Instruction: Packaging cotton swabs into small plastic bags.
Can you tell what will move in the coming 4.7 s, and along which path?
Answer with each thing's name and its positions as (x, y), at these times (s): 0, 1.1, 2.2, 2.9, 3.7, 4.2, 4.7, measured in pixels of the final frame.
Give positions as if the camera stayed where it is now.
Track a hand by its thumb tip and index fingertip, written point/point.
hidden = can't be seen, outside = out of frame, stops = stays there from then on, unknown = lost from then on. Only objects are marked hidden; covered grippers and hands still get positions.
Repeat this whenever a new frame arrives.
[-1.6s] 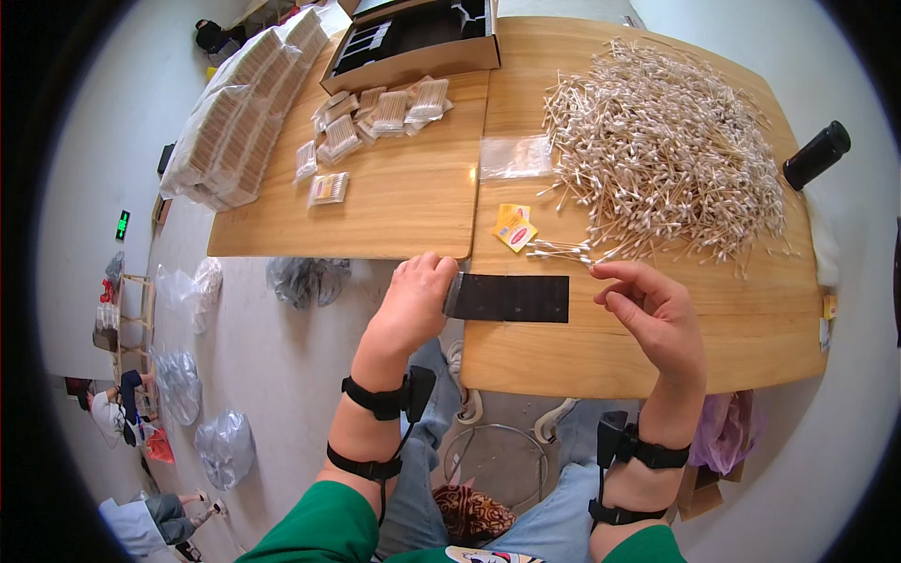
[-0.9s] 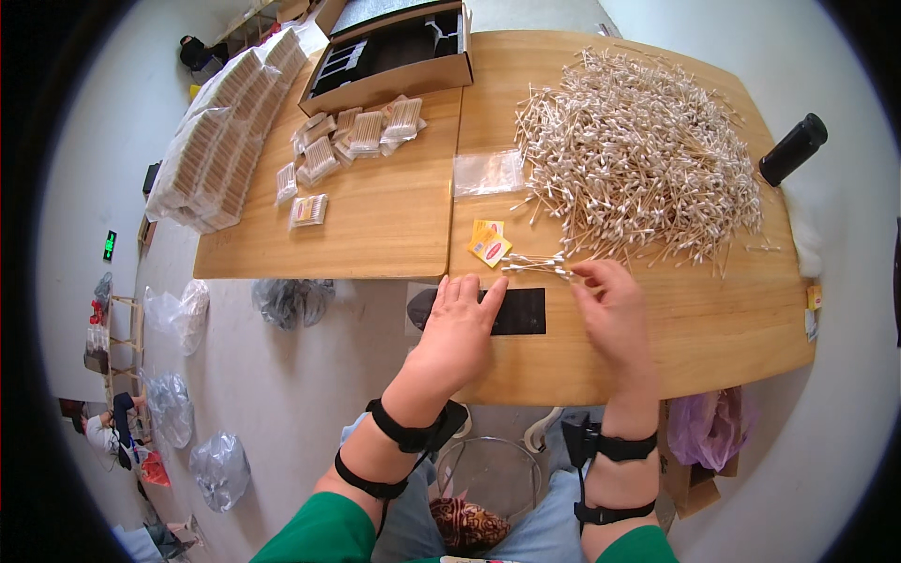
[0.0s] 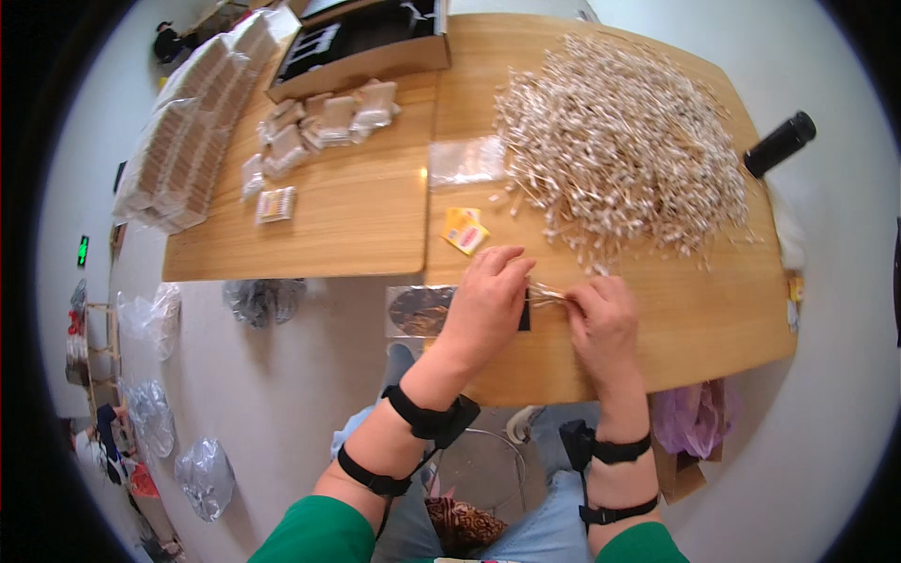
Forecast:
small bunch of cotton swabs: (543, 294) (556, 302) (561, 316) stops
left hand: (521, 280)/(529, 258) (531, 307)/(533, 272) unknown
right hand: (576, 303)/(575, 293) (575, 315)/(581, 312) (621, 302)/(627, 304) (617, 299)/(623, 299) (626, 299)/(633, 297) (616, 311)/(626, 303) (615, 313)/(626, 308)

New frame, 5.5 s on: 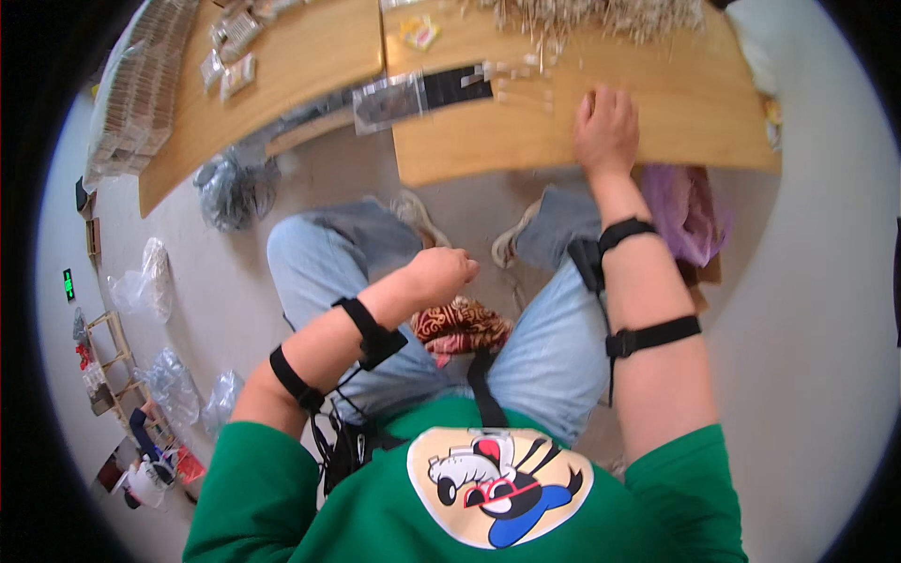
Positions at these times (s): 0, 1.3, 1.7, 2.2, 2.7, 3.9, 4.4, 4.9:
small bunch of cotton swabs: (515, 79) (515, 79) (526, 84) (519, 97) (513, 97) (505, 98) (509, 102) (522, 114)
left hand: (459, 296)/(468, 289) (509, 132)/(502, 88) (496, 129)/(481, 86) (495, 128)/(483, 84) (505, 122)/(491, 79) (485, 119)/(482, 93) (497, 122)/(489, 89) (509, 124)/(501, 107)
right hand: (587, 102)/(595, 96) (582, 116)/(593, 106) (535, 118)/(544, 106) (531, 118)/(539, 117) (530, 98)/(540, 88) (523, 96)/(523, 91) (525, 105)/(527, 102) (538, 125)/(541, 115)

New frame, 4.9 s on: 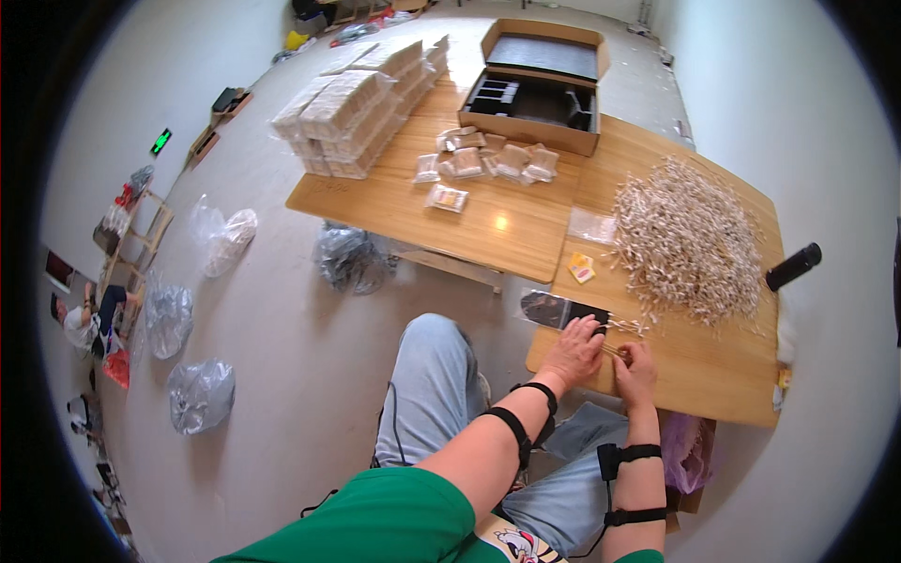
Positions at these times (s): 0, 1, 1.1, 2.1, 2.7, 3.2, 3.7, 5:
right hand: (615, 357)/(620, 351) (625, 355)/(624, 348) (621, 354)/(620, 348) (616, 347)/(619, 344) (614, 345)/(619, 342) (623, 330)/(629, 326) (620, 343)/(624, 341) (617, 327)/(612, 322)

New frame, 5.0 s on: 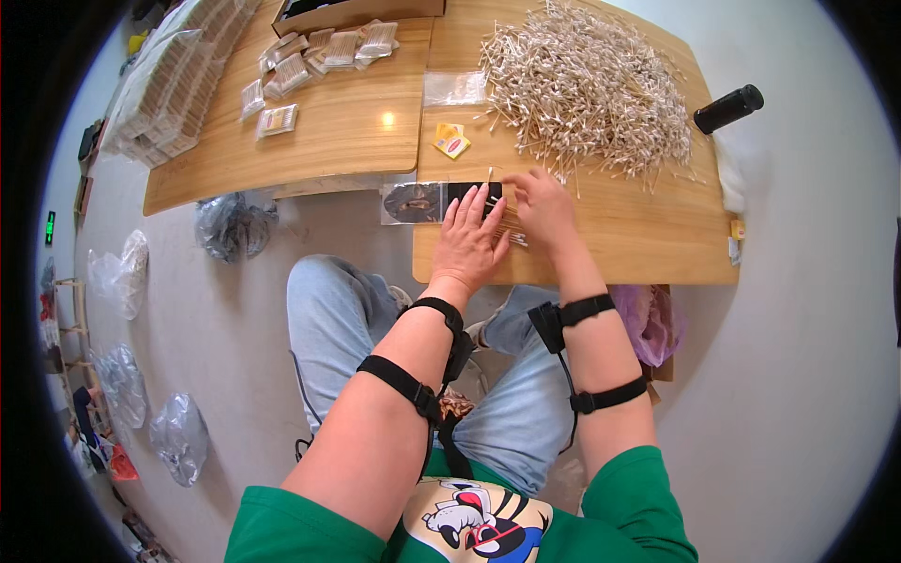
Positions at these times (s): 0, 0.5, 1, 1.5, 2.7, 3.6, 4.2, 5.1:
left hand: (506, 234)/(500, 199) (505, 228)/(499, 196) (507, 235)/(506, 204) (504, 231)/(499, 203) (506, 229)/(502, 197) (504, 228)/(500, 196) (504, 230)/(499, 201) (477, 234)/(491, 199)
right hand: (519, 198)/(512, 194) (521, 209)/(526, 206) (533, 199)/(543, 196) (539, 182)/(546, 177) (522, 210)/(527, 207) (487, 173)/(495, 173) (497, 170)/(511, 169) (561, 207)/(561, 198)

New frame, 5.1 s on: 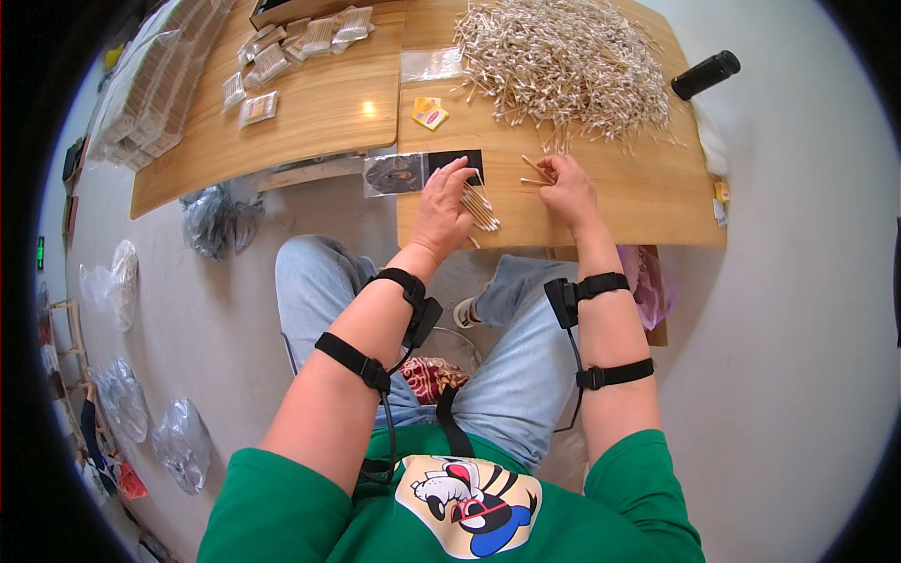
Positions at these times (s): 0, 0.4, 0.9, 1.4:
left hand: (461, 207)/(472, 172) (463, 201)/(460, 160) (456, 237)/(434, 196) (439, 267)/(429, 218)
right hand: (543, 177)/(542, 168) (528, 184)/(538, 176) (499, 220)/(526, 195) (499, 241)/(512, 202)

